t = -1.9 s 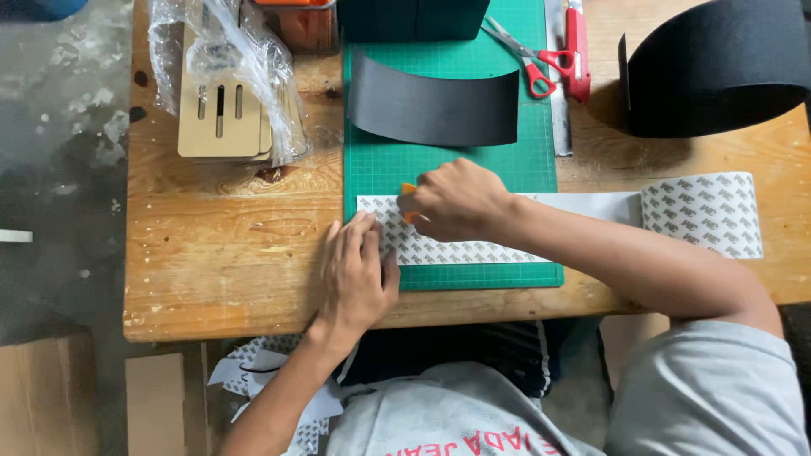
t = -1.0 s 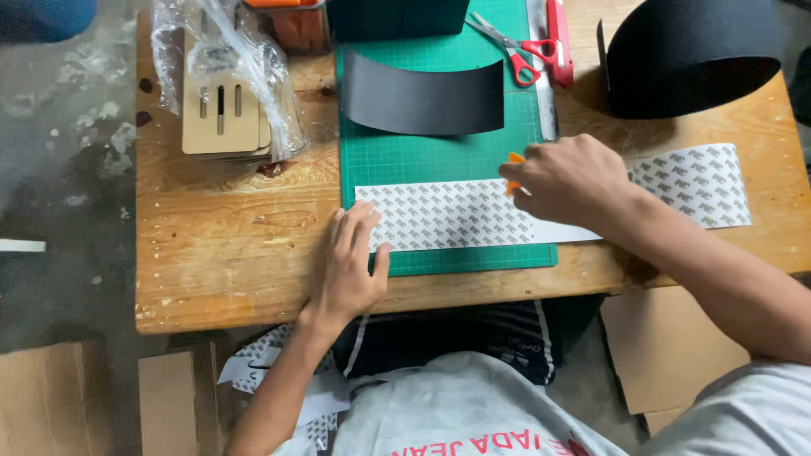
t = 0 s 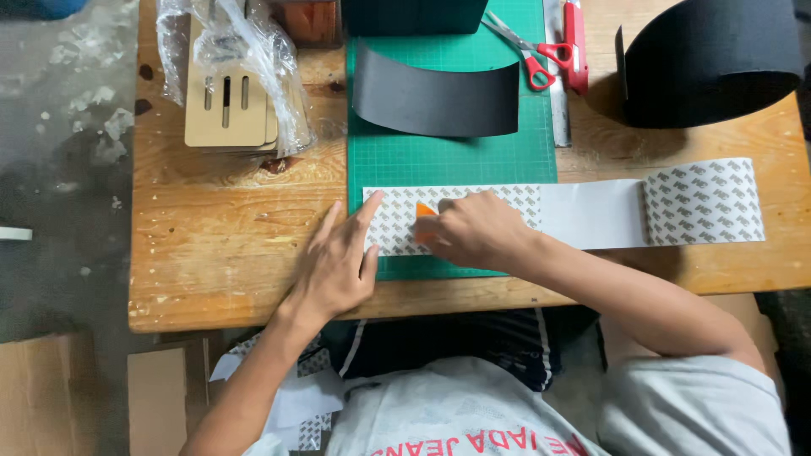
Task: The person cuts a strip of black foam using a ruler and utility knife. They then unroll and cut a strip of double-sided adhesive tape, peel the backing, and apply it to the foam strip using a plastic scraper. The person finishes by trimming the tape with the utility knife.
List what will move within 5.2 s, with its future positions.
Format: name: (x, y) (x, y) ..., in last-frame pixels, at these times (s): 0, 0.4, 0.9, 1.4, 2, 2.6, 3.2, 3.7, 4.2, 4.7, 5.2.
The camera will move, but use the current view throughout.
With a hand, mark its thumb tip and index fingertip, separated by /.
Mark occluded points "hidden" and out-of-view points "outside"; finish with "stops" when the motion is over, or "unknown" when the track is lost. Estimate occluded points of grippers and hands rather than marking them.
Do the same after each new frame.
orange plastic scraper: (427, 222) (543, 218) (418, 227) (424, 235) (550, 239) (458, 228) (375, 219) (352, 166) (406, 198) (398, 199) (547, 201)
left hand: (376, 248)/(378, 193) (373, 248)/(381, 193) (367, 245)/(377, 196) (358, 254)/(396, 215) (354, 255)/(394, 224) (409, 297)/(401, 267) (399, 297)/(400, 259) (414, 295)/(397, 250) (401, 307)/(390, 278) (380, 234)/(372, 209) (377, 232)/(373, 211)
right hand: (431, 244)/(432, 236) (540, 234)/(547, 225) (429, 247)/(426, 239) (430, 255)/(423, 249) (559, 253)/(556, 243) (368, 255)/(368, 251) (376, 249)/(373, 243) (368, 172)/(360, 164) (412, 212)/(405, 205) (403, 216)/(408, 212) (548, 222)/(545, 215)

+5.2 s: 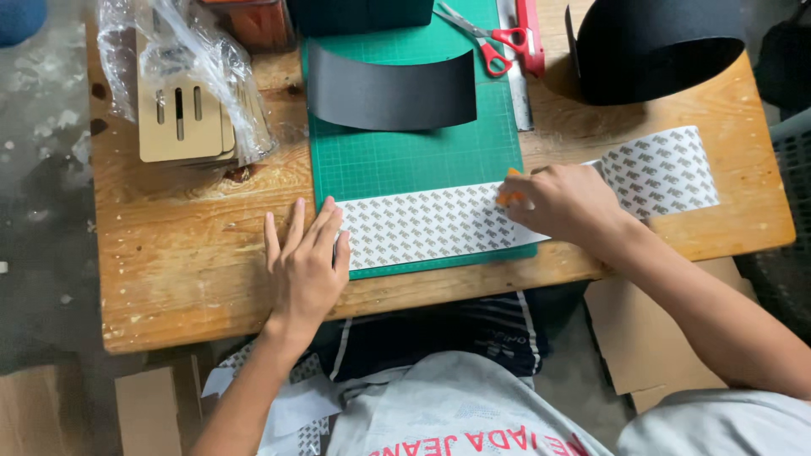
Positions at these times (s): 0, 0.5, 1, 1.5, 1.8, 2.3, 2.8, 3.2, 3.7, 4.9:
orange plastic scraper: (512, 187) (459, 205) (519, 219) (525, 221) (494, 229) (562, 220) (490, 180) (431, 185) (435, 183) (494, 129)
left hand: (345, 234)/(340, 212) (341, 226)/(336, 205) (338, 224)/(336, 203) (340, 225)/(337, 204) (339, 223)/(336, 202) (339, 225)/(335, 202) (469, 231)/(480, 216) (415, 227)/(415, 213) (369, 235)/(355, 202) (475, 211)/(494, 193)
right hand: (514, 208)/(512, 201) (467, 223)/(459, 216) (527, 238)/(520, 230) (529, 242)/(525, 230) (502, 249)/(490, 241) (564, 252)/(561, 233) (489, 195)/(486, 183) (440, 204)/(434, 201) (441, 209)/(448, 202) (554, 141)/(581, 93)

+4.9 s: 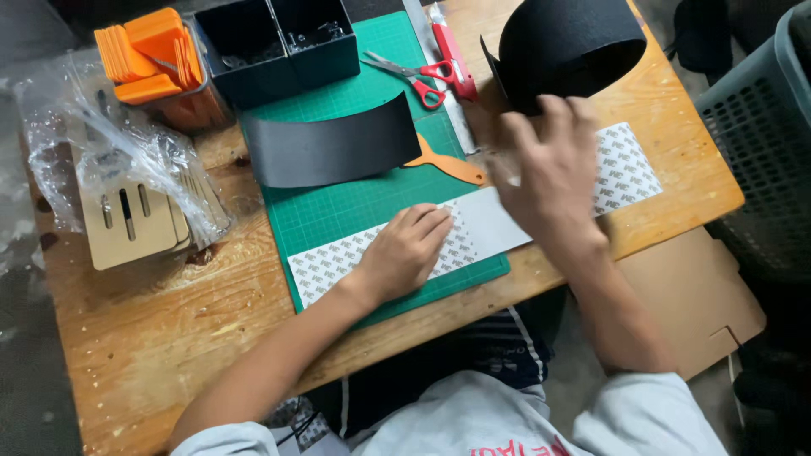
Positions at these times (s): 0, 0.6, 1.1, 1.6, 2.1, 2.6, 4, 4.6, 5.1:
steel ruler: (440, 70) (440, 70) (440, 70) (429, 66) (424, 58) (427, 61) (496, 295) (516, 283) (524, 281)
red utility knife: (452, 56) (452, 56) (452, 56) (452, 56) (443, 48) (451, 49) (520, 317) (509, 315) (511, 312)
right hand: (498, 162)/(509, 117) (528, 183)/(575, 117) (465, 141)/(475, 137) (465, 135)/(469, 129) (419, 89)/(435, 78) (449, 80)/(460, 56) (497, 323)/(499, 306) (491, 325)/(493, 298) (491, 321)/(492, 296)

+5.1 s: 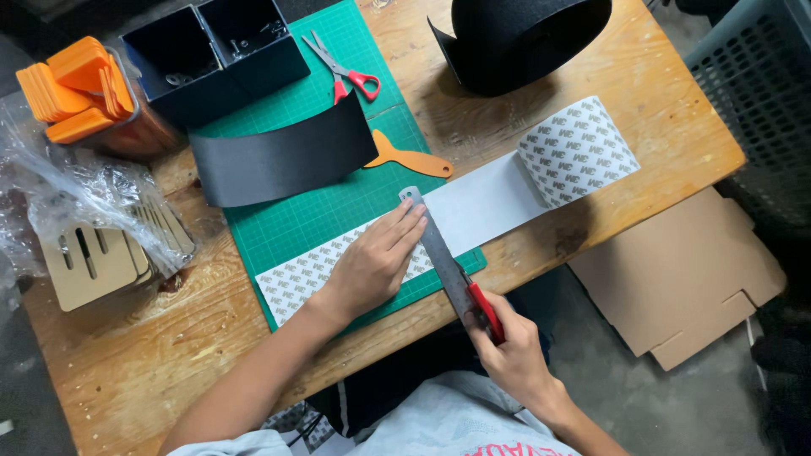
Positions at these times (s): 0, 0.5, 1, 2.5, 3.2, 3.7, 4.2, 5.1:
red utility knife: (485, 310) (486, 309) (492, 311) (490, 310) (492, 311) (492, 310) (494, 294) (491, 306)
right hand: (471, 318)/(470, 292) (471, 318)/(471, 291) (476, 319)/(476, 295) (476, 322)/(473, 299) (476, 322)/(475, 299) (476, 322)/(474, 299) (480, 311)/(491, 275) (472, 319)/(485, 299)

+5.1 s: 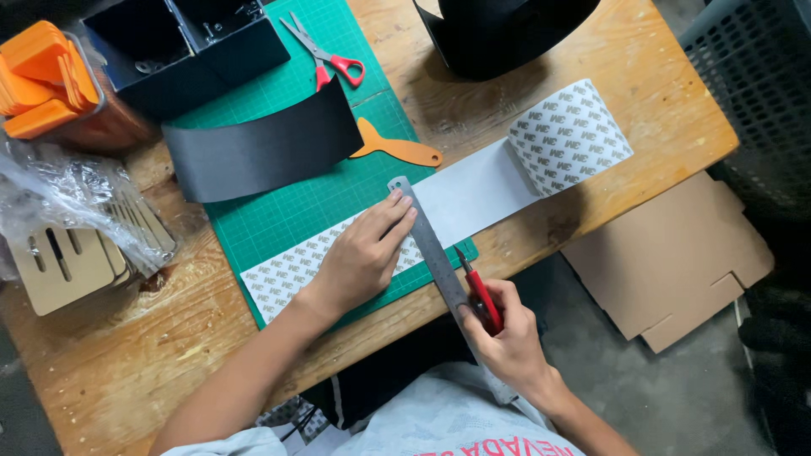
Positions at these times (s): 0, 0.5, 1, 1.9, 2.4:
red utility knife: (483, 298) (484, 296) (484, 296) (495, 259) (425, 221)
right hand: (464, 311)/(476, 290) (465, 311)/(476, 290) (465, 311)/(477, 289) (492, 278)/(496, 252) (431, 242)/(425, 194)

